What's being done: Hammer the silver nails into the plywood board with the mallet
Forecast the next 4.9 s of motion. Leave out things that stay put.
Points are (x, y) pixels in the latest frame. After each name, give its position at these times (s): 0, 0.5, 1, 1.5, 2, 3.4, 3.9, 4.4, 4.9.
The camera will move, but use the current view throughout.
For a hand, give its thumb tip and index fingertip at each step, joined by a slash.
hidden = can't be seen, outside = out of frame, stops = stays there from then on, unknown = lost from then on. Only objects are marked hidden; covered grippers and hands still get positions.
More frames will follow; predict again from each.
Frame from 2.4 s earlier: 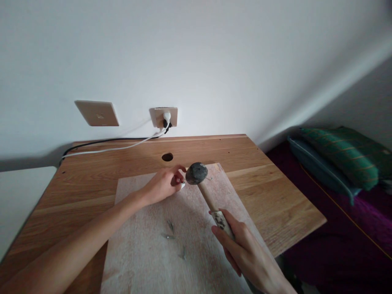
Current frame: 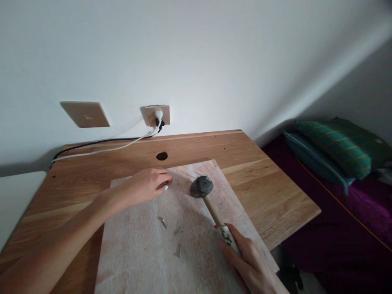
rubber mallet with wooden handle: (216, 218) (216, 218) (216, 218) (216, 218) (217, 218) (194, 209) (195, 210) (195, 211) (195, 214)
left hand: (166, 184)/(168, 190) (168, 183)/(170, 188) (166, 185)/(171, 185) (168, 185)/(168, 185) (167, 185)/(168, 186) (162, 186)/(173, 175) stops
right hand: (219, 241)/(215, 230) (221, 242)/(217, 229) (220, 241)/(217, 226) (218, 244)/(214, 232) (219, 240)/(216, 228) (193, 228)/(195, 216) unknown

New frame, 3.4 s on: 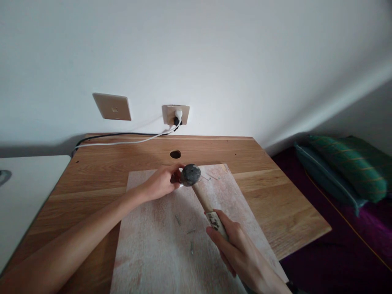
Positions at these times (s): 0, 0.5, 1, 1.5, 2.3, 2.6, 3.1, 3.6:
rubber mallet with wooden handle: (208, 208) (208, 210) (209, 211) (208, 213) (218, 225) stops
silver nail: (178, 220) (178, 220) (178, 220) (178, 220) (178, 220) (178, 218) (172, 179) (174, 180)
left hand: (176, 183)/(188, 173) (176, 183)/(188, 175) (175, 183)/(188, 175) (175, 183)/(187, 176) (171, 204)/(177, 193) (170, 215)/(179, 220) (167, 181)/(171, 185) (169, 181)/(176, 188)

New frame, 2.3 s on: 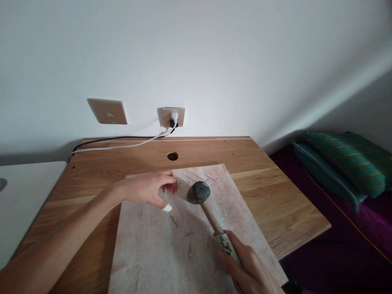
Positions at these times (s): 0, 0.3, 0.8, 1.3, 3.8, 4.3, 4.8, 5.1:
rubber mallet with wooden handle: (216, 226) (216, 227) (216, 228) (216, 227) (198, 210) (198, 213) stops
silver nail: (175, 221) (176, 221) (169, 182) (171, 183) stops
left hand: (168, 207)/(174, 196) (168, 218)/(176, 223) (164, 184)/(168, 188) (166, 184)/(173, 190) (163, 186)/(174, 180) (164, 187)/(176, 177) stops
right hand: (221, 249)/(219, 234) (219, 247)/(216, 235) (221, 251)/(218, 236) (222, 250)/(220, 233) (199, 230)/(198, 216) (199, 231)/(198, 216) (198, 232)/(198, 218) (199, 234)/(199, 219)

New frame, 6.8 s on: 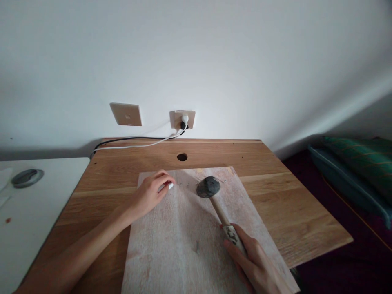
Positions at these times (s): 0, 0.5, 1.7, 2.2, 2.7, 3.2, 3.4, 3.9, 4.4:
rubber mallet with wooden handle: (224, 219) (223, 218) (223, 218) (223, 220) (201, 208) (199, 210) (200, 209) (199, 215) (214, 221)
left hand: (169, 183)/(175, 185) (168, 183)/(174, 185) (172, 185)/(175, 187) (169, 185)/(178, 180) (166, 186)/(176, 182) (164, 186)/(177, 180) (164, 186)/(177, 179) (165, 186)/(178, 177) (167, 186)/(172, 177)
right hand: (224, 239)/(220, 232) (225, 240)/(223, 229) (225, 240)/(221, 231) (224, 246)/(223, 230) (199, 227)/(199, 222) (198, 231)/(198, 218) (199, 231)/(200, 215) (201, 233)/(203, 216) (215, 241)/(215, 224)

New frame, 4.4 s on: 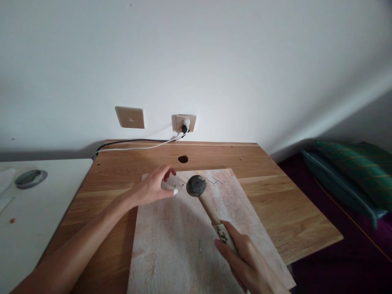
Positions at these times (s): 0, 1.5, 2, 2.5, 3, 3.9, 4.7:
rubber mallet with wooden handle: (215, 220) (223, 226) (223, 226) (223, 225) (223, 225) (201, 215) (192, 210)
silver nail: (200, 246) (164, 185) (165, 185) (166, 186) (168, 186) (167, 186) (164, 187)
left hand: (170, 187)/(175, 178) (162, 187)/(165, 187) (162, 186)/(165, 187) (162, 187)/(166, 189) (164, 187)/(169, 189) (162, 188)/(169, 179) (159, 190)/(167, 181)
right hand: (217, 239)/(215, 223) (226, 245)/(221, 242) (225, 244)/(220, 238) (227, 243)/(223, 233) (227, 242)/(222, 234) (206, 235)/(204, 217) (193, 227)/(190, 219)

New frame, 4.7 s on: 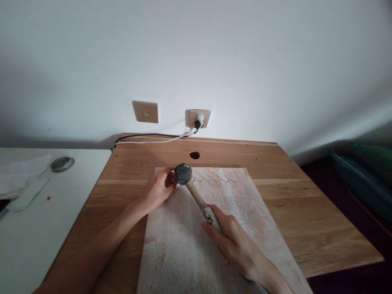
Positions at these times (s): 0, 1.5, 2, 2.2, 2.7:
rubber mallet with wooden handle: (203, 206) (253, 239) (231, 247) stops
plywood board: (207, 230) (207, 230) (207, 230) (207, 237) (240, 230)
left hand: (171, 183)/(179, 175) (176, 182)/(179, 170) (161, 167)/(161, 163) (159, 167)/(158, 164) (188, 169)/(187, 166)
right hand: (204, 222)/(200, 214) (249, 260)/(237, 247) (232, 285)/(224, 260) outside/(234, 274) outside/(273, 262)

